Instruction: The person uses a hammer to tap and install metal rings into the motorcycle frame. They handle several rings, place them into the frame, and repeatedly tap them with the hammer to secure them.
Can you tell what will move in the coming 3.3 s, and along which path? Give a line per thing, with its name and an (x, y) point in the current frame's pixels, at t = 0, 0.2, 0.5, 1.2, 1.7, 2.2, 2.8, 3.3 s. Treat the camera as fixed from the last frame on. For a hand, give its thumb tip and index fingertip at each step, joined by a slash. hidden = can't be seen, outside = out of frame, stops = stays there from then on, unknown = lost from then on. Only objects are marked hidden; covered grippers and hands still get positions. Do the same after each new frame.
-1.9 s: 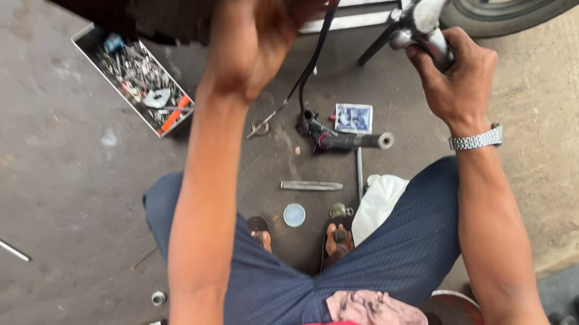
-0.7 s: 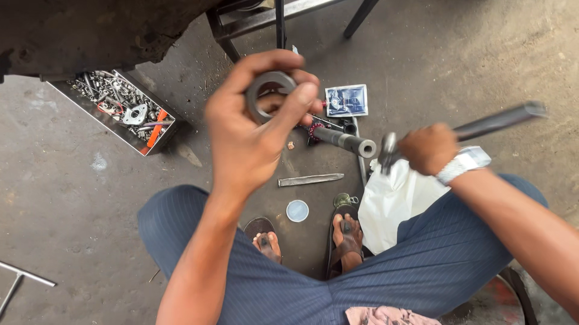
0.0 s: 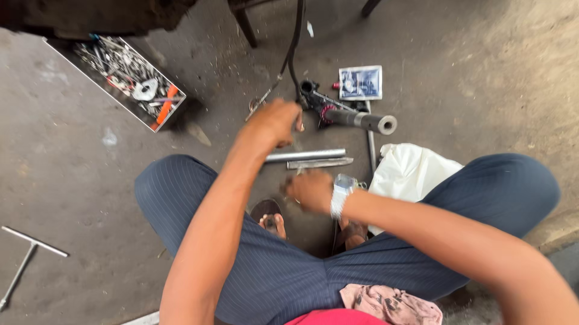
left hand: (283, 140)/(296, 126) (283, 152)/(297, 140) (284, 160)/(295, 154) (283, 121)/(279, 117) (314, 16)/(323, 2) (375, 7)/outside (364, 7)/outside (361, 16)/outside
right hand: (303, 195)/(291, 188) (306, 245)/(306, 233) (554, 68)/(516, 75) outside/(573, 49) outside outside outside outside

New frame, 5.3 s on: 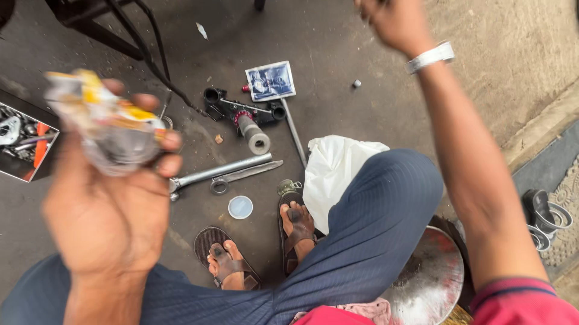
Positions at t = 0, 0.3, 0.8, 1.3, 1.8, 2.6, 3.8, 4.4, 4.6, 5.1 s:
yellow and clear plastic packet: (109, 122) (93, 125) (176, 89) (214, 71) (217, 74) (219, 66) (148, 93) (201, 107) (209, 130) (202, 137)
small metal socket: (356, 84) (354, 91) (328, 110) (297, 133) stops
shiny steel bearing ring: hidden hidden hidden hidden hidden hidden (157, 43) (134, 51) (130, 47) (126, 58)
shiny steel bearing ring: hidden hidden hidden hidden hidden hidden (157, 36) (119, 49) (119, 44) (139, 22)
left hand: (64, 114)/(111, 85) (43, 129)/(84, 103) (101, 112)/(129, 75) (108, 79)/(134, 42) (84, 93)/(118, 37) (57, 99)/(81, 61) (74, 103)/(70, 65) (106, 64)/(131, 34) (137, 83)/(130, 17) (103, 81)/(113, 10)
right hand: (353, 21)/(356, 18) (346, 89)/(353, 77) (307, 120)/(307, 102) (223, 92)/(205, 76) (201, 124)/(186, 113) (143, 145)/(133, 111) (201, 68)/(175, 47) (152, 88)/(139, 57) (154, 90)/(143, 56) (171, 50)/(159, 31)

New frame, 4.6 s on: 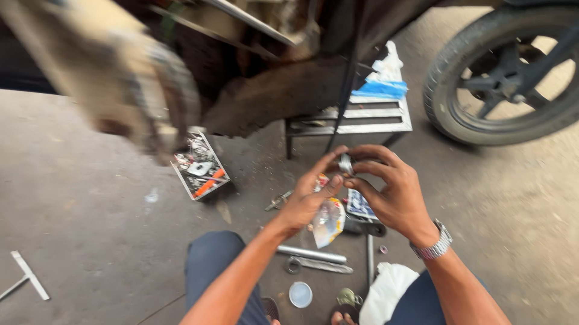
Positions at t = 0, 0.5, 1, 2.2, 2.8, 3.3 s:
yellow and clear plastic packet: (327, 218) (324, 220) (311, 209) (312, 209) (382, 121) (341, 120)
shiny steel bearing ring: (344, 164) (342, 168) (319, 166) (311, 167) (274, 160) (287, 164)
shiny steel bearing ring: (349, 163) (362, 159) (401, 131) (385, 121) stops
left hand: (340, 179)/(343, 152) (332, 173)/(344, 150) (301, 160)/(324, 151) (292, 163)/(316, 155) (260, 163)/(274, 157) (272, 166)/(286, 159)
right hand: (346, 184)/(351, 170) (365, 172)/(362, 163) (391, 134)/(395, 132) (367, 114)/(375, 97) (388, 118)/(384, 112) (355, 143)/(348, 121)

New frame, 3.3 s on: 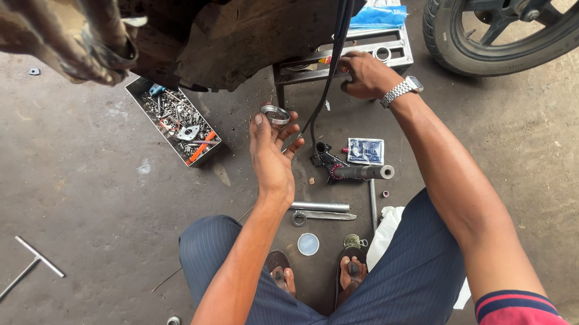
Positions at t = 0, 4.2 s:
right hand: (348, 87)/(338, 62) (313, 79)/(311, 86)

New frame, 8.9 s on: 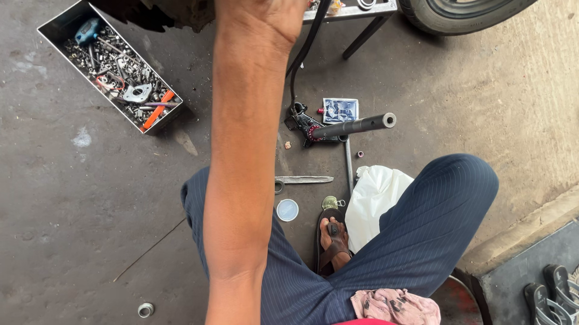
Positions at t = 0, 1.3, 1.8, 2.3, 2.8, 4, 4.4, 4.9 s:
ball-peen hammer with steel handle: hidden (427, 12) (450, 11) (421, 9) (381, 12) (375, 4) outside outside

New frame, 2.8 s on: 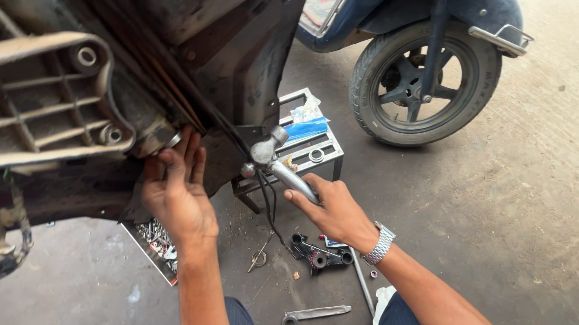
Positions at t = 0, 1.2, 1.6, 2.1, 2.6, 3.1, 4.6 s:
ball-peen hammer with steel handle: (296, 183) (286, 183) (284, 170) (292, 162) (293, 174) (283, 184) (295, 171)
shiny steel bearing ring: (173, 141) (162, 146) (170, 136) (178, 126) (174, 131) (169, 136) (156, 146)
left hand: (173, 151)/(170, 143) (155, 152)/(157, 144) (184, 146)/(191, 139) (184, 133)/(181, 129) (192, 136)/(182, 130) (176, 150)/(162, 142) (160, 152)/(150, 142)
right hand: (288, 195)/(301, 192) (278, 195)/(289, 187) (281, 189)/(282, 172) (287, 179)/(301, 169) (285, 189)/(298, 177) (279, 201)/(291, 182) (285, 185)/(298, 178)

